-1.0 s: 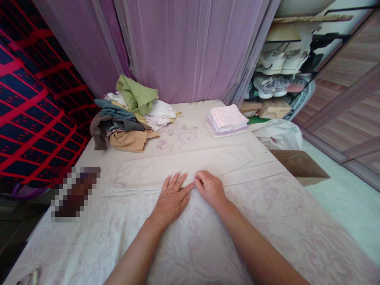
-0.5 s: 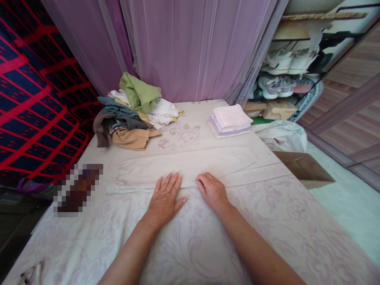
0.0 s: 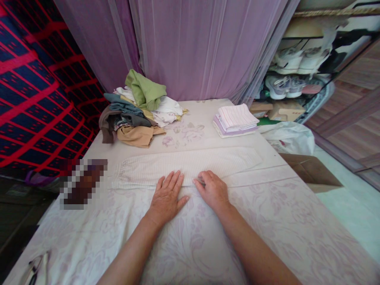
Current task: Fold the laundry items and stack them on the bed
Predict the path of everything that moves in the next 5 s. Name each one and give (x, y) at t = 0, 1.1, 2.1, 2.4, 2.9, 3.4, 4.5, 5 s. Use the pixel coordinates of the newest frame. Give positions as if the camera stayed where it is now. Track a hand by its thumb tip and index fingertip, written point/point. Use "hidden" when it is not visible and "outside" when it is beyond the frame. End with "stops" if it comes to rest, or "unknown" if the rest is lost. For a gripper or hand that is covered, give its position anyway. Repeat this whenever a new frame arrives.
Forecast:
white ribbed pants: (187, 165) (183, 166) (186, 166) (187, 164) (187, 164) (186, 163) (197, 163) (205, 166)
left hand: (187, 196)/(183, 176) (183, 195)/(186, 178) (185, 189)/(188, 184) (186, 187)/(188, 182) (184, 180)/(184, 180) (175, 181)/(178, 174) (163, 172)/(165, 167) (168, 149)/(165, 154)
right hand: (196, 179)/(199, 181) (239, 169)/(235, 166) (200, 185)/(195, 183) (200, 183)/(196, 182) (197, 181)/(194, 176) (198, 177)/(194, 175) (254, 160)/(250, 152) (258, 151)/(258, 145)

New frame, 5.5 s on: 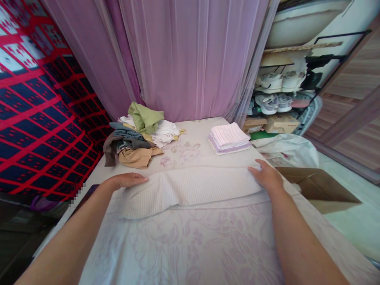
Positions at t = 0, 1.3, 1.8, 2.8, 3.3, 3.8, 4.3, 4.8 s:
left hand: (150, 179)/(146, 186) (170, 192)/(170, 179) (187, 203)/(185, 186) unknown
right hand: (250, 167)/(256, 162) (236, 175)/(236, 169) (261, 174)/(262, 173) (262, 172)/(260, 171) (226, 175)/(227, 164) (202, 185)/(202, 173) (209, 180)/(208, 170) (255, 168)/(251, 165)

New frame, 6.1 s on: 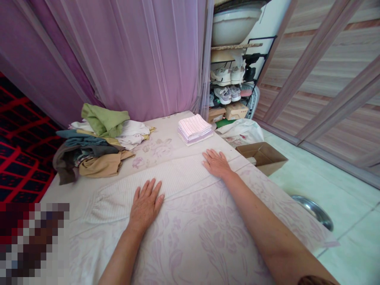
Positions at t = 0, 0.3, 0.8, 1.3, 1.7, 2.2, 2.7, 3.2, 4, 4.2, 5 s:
white ribbed pants: (169, 177) (169, 177) (169, 177) (163, 183) (159, 184) (147, 190) (147, 190) (147, 190) (156, 184) (157, 183) (161, 181)
left hand: (162, 196)/(160, 183) (161, 196)/(161, 183) (125, 209)/(126, 196) (95, 210)/(92, 209) (93, 206)/(93, 209) (109, 208)/(111, 197) (124, 209)/(119, 196) (122, 207)/(118, 195) (125, 217)/(126, 216) (127, 219)/(128, 218) (124, 220)/(127, 217)
right hand: (204, 162)/(203, 155) (190, 174)/(189, 164) (190, 176)/(189, 167) (191, 174)/(190, 168) (192, 175)/(190, 168) (182, 176)/(180, 167) (125, 195)/(124, 185) (122, 193)/(123, 182) (154, 204)/(149, 201) (162, 202)/(158, 202) (160, 203)/(156, 204)

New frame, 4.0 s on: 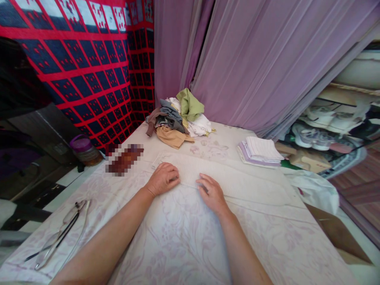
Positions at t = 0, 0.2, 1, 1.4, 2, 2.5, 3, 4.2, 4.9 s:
white ribbed pants: (211, 173) (211, 173) (211, 173) (209, 174) (209, 174) (209, 174) (208, 175) (211, 175) (199, 169)
left hand: (179, 180)/(177, 179) (179, 182)/(178, 182) (177, 182)/(178, 181) (183, 194)/(189, 185) (182, 191)/(187, 177) (179, 189)/(185, 176) (177, 189)/(184, 176) (246, 194)/(243, 184) (224, 176)/(221, 175)
right hand: (200, 186)/(195, 182) (206, 190)/(202, 188) (205, 189)/(200, 188) (199, 193)/(194, 188) (203, 189)/(198, 186) (225, 184)/(219, 180) (281, 196)/(293, 197) (262, 177)/(269, 167) (239, 174)/(234, 168)

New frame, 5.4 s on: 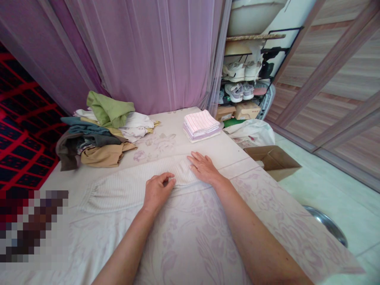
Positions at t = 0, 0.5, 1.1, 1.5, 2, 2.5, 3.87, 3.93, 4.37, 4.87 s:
white ribbed pants: (141, 185) (143, 185) (143, 185) (144, 183) (144, 183) (148, 184) (157, 178) stops
left hand: (172, 180)/(173, 177) (171, 180)/(172, 176) (169, 182)/(171, 179) (184, 181)/(185, 170) (185, 182)/(185, 171) (203, 171)/(196, 158) (149, 176)/(148, 167) (133, 178)/(130, 170) (96, 195)/(87, 203) (109, 182)/(99, 175)
right hand: (191, 166)/(188, 157) (195, 161)/(190, 155) (191, 166)/(188, 159) (191, 163)/(186, 155) (202, 155)/(196, 152) (208, 150)/(203, 150) (203, 155)/(199, 155) (203, 155)/(199, 155) stops

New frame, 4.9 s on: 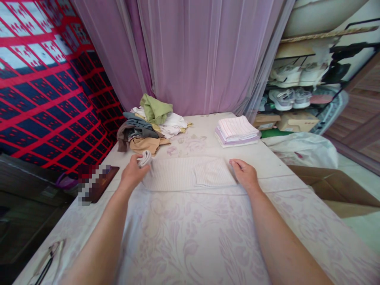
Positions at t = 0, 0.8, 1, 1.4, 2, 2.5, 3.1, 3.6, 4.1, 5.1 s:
white ribbed pants: (184, 173) (195, 172) (195, 173) (196, 172) (197, 172) (196, 170) (202, 175) (206, 174) (208, 173) (210, 172)
left hand: (149, 165)/(142, 158) (185, 177)/(182, 170) (188, 178)/(184, 172) (186, 172)/(186, 171) (187, 184)/(185, 176) (190, 185)/(187, 179) (209, 166)/(206, 165) (224, 163)/(216, 162) (227, 157)/(222, 155) (212, 164)/(213, 158)
right hand: (232, 162)/(228, 161) (232, 162)/(227, 161) (229, 163)/(227, 160) (224, 167)/(226, 161) (214, 171)/(214, 169) (198, 183)/(199, 180) (238, 167)/(236, 168) (240, 163)/(237, 164) (240, 163)/(236, 164) (238, 183)/(228, 179)

